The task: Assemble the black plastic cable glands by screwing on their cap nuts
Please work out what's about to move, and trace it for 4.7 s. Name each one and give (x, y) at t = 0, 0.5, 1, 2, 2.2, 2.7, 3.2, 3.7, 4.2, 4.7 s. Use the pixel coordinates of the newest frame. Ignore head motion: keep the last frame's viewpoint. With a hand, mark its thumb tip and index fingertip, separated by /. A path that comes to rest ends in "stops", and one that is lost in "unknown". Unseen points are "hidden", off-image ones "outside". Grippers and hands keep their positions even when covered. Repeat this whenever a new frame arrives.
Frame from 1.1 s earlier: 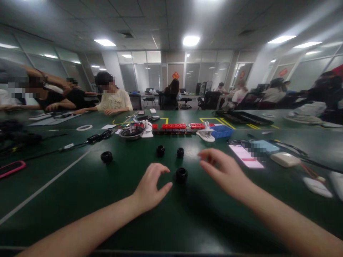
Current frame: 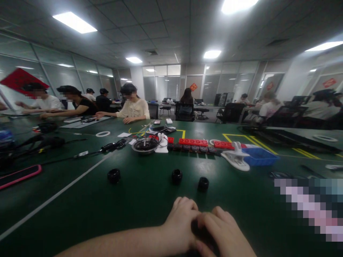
black plastic cable gland with cap nut: (199, 229) (199, 222) (197, 219) (202, 217) (201, 218) (199, 222) (199, 223) (195, 230) (195, 222) (197, 220)
left hand: (206, 244)/(199, 228) (195, 225)/(200, 224) (203, 232)/(198, 222) (203, 232)/(196, 221) (202, 230)/(197, 222) (200, 232)/(201, 222) (197, 230)/(199, 225) (201, 233)/(200, 227) (194, 225)/(201, 228) (194, 224)/(200, 224)
right hand: (198, 244)/(199, 235) outside/(197, 248) (209, 253)/(207, 236) (200, 226)/(205, 208) (202, 228)/(206, 211) (205, 232)/(203, 212) (205, 233)/(202, 208) (197, 247)/(199, 224) (196, 255)/(199, 244) (202, 253)/(201, 244)

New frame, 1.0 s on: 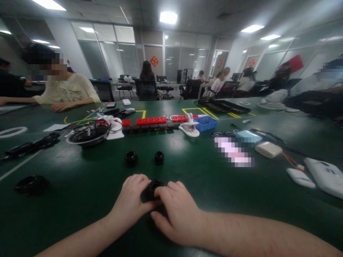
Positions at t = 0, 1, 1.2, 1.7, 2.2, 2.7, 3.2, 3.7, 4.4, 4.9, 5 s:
black plastic cable gland with cap nut: (153, 190) (158, 186) (158, 187) (156, 192) (155, 193) (151, 200) (152, 193) (153, 190) (150, 192) (156, 193) (154, 190)
left hand: (157, 199)/(153, 192) (157, 199)/(150, 192) (155, 198)/(150, 193) (153, 200)/(154, 191) (150, 200)/(153, 195) (154, 201)/(154, 196) (148, 197)/(155, 196) (148, 196)/(154, 193) (151, 200)/(152, 192) stops
right hand: (155, 215)/(155, 202) (150, 196)/(156, 179) (152, 197)/(156, 181) (154, 199)/(153, 184) (153, 201)/(151, 181) (142, 217)/(147, 196) (142, 224)/(147, 212) (148, 219)/(149, 212) (153, 205)/(151, 186) (152, 200)/(154, 182) (150, 202)/(154, 181)

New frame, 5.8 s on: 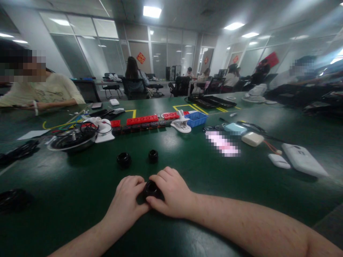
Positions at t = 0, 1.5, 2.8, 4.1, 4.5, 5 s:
black plastic cable gland with cap nut: (151, 191) (150, 191) (147, 197) (147, 191) stops
left hand: (148, 198)/(147, 192) (150, 200)/(150, 194) (151, 202)/(151, 200) (151, 198)/(147, 191) stops
right hand: (148, 200)/(150, 182) (149, 199)/(149, 185) (133, 242)/(137, 215) (143, 209)/(147, 185) (144, 200)/(148, 177) (141, 199)/(144, 175)

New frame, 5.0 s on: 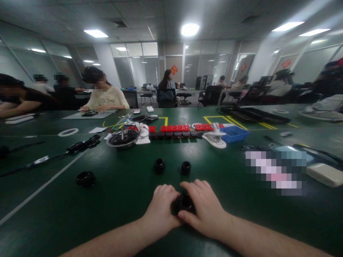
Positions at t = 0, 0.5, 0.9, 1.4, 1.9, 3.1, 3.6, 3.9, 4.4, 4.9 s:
left hand: (185, 216)/(179, 206) (182, 215)/(180, 207) (181, 214)/(180, 208) (185, 214)/(179, 207) (180, 210)/(182, 210) (187, 215)/(180, 208) (186, 218)/(181, 207) (185, 215)/(182, 206) stops
right hand: (178, 213)/(180, 187) (182, 215)/(184, 198) (183, 215)/(181, 192) (177, 232)/(177, 202) (174, 247)/(175, 222) (182, 217)/(181, 190) (182, 220)/(181, 190) (185, 207)/(182, 198) (184, 208)/(182, 195) (186, 204)/(181, 201)

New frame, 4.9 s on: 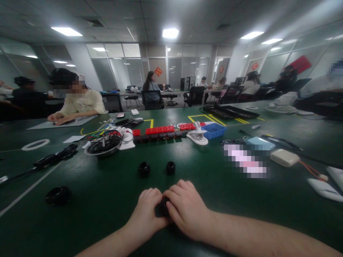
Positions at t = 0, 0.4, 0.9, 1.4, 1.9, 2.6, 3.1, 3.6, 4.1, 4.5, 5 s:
black plastic cable gland with cap nut: (163, 208) (161, 210) (163, 206) (165, 204) (166, 200) (165, 201) (165, 201) (166, 202) stops
left hand: (168, 213)/(164, 208) (167, 214)/(165, 209) (163, 209)/(167, 210) (164, 210)/(166, 207) (163, 207)/(164, 204) (169, 208)/(165, 204) (171, 210)/(165, 205) stops
right hand: (168, 203)/(164, 201) (162, 211)/(161, 206) (162, 226)/(160, 224) (164, 230)/(162, 228) (167, 221)/(164, 210) (168, 205)/(167, 191) (169, 202)/(165, 187) (173, 198)/(167, 190) (174, 201)/(165, 192) (172, 202)/(166, 196) (168, 204)/(167, 193)

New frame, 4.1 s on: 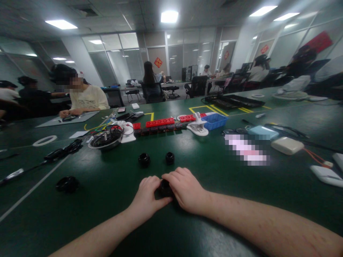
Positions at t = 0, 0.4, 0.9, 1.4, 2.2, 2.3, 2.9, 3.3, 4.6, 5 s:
left hand: (171, 197)/(164, 192) (171, 198)/(165, 192) (169, 197)/(166, 191) (169, 196)/(165, 190) (164, 192)/(165, 195) (163, 192)/(164, 195) (162, 193)/(163, 191) (166, 194)/(163, 191) (165, 194)/(163, 192) (163, 194)/(163, 193)
right hand: (171, 187)/(163, 180) (169, 188)/(164, 184) (166, 190)/(165, 181) (160, 189)/(161, 188) (157, 213)/(158, 203) (157, 216)/(160, 207) (162, 207)/(162, 198) (165, 194)/(163, 184) (161, 194)/(162, 177) (162, 194)/(162, 178)

